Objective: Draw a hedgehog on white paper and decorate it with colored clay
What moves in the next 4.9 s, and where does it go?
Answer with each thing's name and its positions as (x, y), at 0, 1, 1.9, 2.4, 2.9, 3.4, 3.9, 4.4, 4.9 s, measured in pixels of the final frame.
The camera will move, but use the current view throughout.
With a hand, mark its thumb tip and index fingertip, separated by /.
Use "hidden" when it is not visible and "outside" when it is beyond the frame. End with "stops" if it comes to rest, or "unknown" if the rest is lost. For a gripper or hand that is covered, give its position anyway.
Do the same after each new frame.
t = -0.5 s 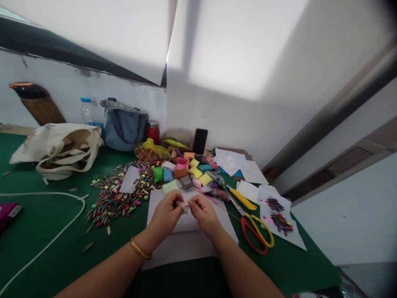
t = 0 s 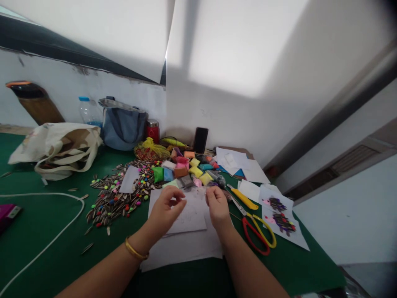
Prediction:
clear plastic clay wrapper: (201, 194) (198, 193) (231, 180) stops
left hand: (185, 202)/(184, 198) (185, 199)/(181, 191) (179, 191)/(179, 190) (186, 201)/(187, 192) (188, 204)/(185, 194) (187, 199)/(185, 201) (189, 201)/(187, 194) (187, 199)/(184, 194) (193, 204)/(196, 201)
right hand: (209, 187)/(209, 196) (204, 193)/(204, 196) (230, 182)/(236, 171) (189, 198)/(189, 195) (191, 198)/(192, 200) (189, 203)/(189, 194) (189, 203)/(189, 200) (189, 203)/(191, 200) (186, 209)/(190, 207)

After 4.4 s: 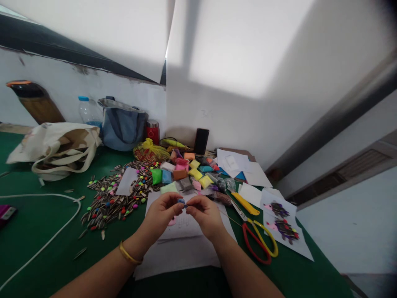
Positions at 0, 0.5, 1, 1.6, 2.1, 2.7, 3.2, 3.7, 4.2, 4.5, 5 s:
left hand: (184, 204)/(182, 199) (190, 210)/(194, 206) (188, 208)/(187, 209) (184, 206)/(187, 201) (185, 206)/(186, 204) (186, 208)/(185, 198) (181, 202)/(186, 197) (186, 205)/(186, 196) (188, 211)/(187, 199) (185, 206)/(183, 207) (185, 208)/(187, 205)
right hand: (186, 209)/(188, 205) (183, 214)/(188, 212) (184, 210)/(180, 206) (188, 207)/(186, 203) (189, 210)/(187, 208) (190, 207)/(187, 206) (185, 210)/(187, 204) (183, 213)/(187, 198) (189, 204)/(192, 211) (189, 205)/(186, 211) (185, 212)/(184, 217)

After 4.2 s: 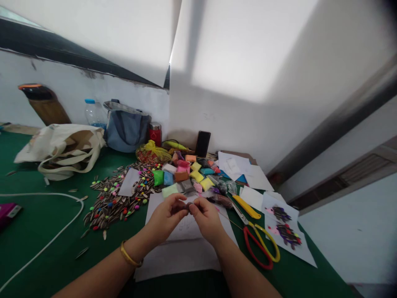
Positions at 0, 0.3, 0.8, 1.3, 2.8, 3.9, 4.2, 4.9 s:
left hand: (190, 212)/(188, 200) (186, 207)/(184, 209) (186, 209)/(188, 207) (185, 208)/(188, 207) (184, 204)/(184, 205) (182, 203)/(184, 203) (184, 207)/(186, 208) (183, 204)/(185, 201)
right hand: (191, 206)/(193, 212) (191, 206)/(188, 213) (186, 213)/(185, 219) (185, 215)/(186, 220) (185, 211)/(184, 211) stops

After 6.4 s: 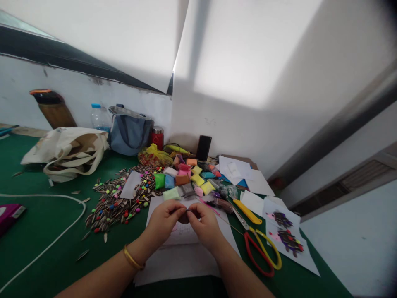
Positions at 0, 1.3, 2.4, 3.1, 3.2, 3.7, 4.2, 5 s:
left hand: (185, 209)/(186, 213) (187, 210)/(188, 205) (184, 207)/(183, 208) (189, 212)/(185, 210) (188, 210)/(185, 211) (188, 209)/(186, 211) (187, 208)/(186, 208) (186, 208)/(185, 207)

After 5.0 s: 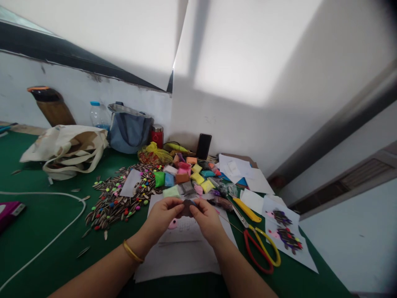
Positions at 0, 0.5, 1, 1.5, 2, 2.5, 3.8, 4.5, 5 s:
dark gray-blue clay piece: (187, 208) (186, 211) (188, 208) (187, 210) (188, 205) (188, 206) (187, 209) (185, 212) (184, 215)
right hand: (190, 208)/(188, 207) (188, 209)/(187, 210) (188, 209)/(188, 207) (187, 207)/(188, 210) (191, 206)/(190, 207) (189, 207)/(189, 210) (186, 210)/(185, 211) (187, 209)/(187, 212) (186, 213)/(186, 216)

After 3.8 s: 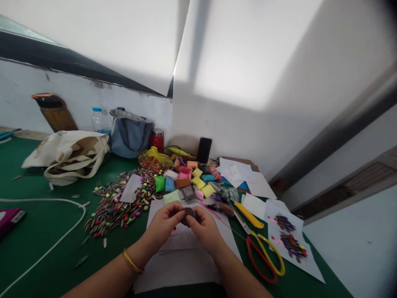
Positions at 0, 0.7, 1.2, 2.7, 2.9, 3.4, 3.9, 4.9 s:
dark gray-blue clay piece: (188, 216) (185, 219) (184, 222) (191, 226) (187, 230) (194, 223) (195, 216) (201, 217)
scissors with red and yellow handles: (252, 237) (252, 237) (252, 237) (252, 237) (252, 237) (251, 234) (247, 242) (224, 259)
left hand: (187, 212)/(185, 214) (187, 213)/(183, 214) (188, 214)/(186, 216) (193, 230)/(192, 225) (194, 230)/(190, 230) (199, 223)/(194, 219) (203, 216)/(197, 211) (210, 218)/(205, 213)
right hand: (187, 217)/(185, 218) (188, 215)/(188, 219) (187, 220)/(187, 222) (197, 230)/(190, 206) (206, 234)/(203, 211) (266, 254)/(257, 231) (246, 251)/(240, 228) (218, 270)/(210, 247)

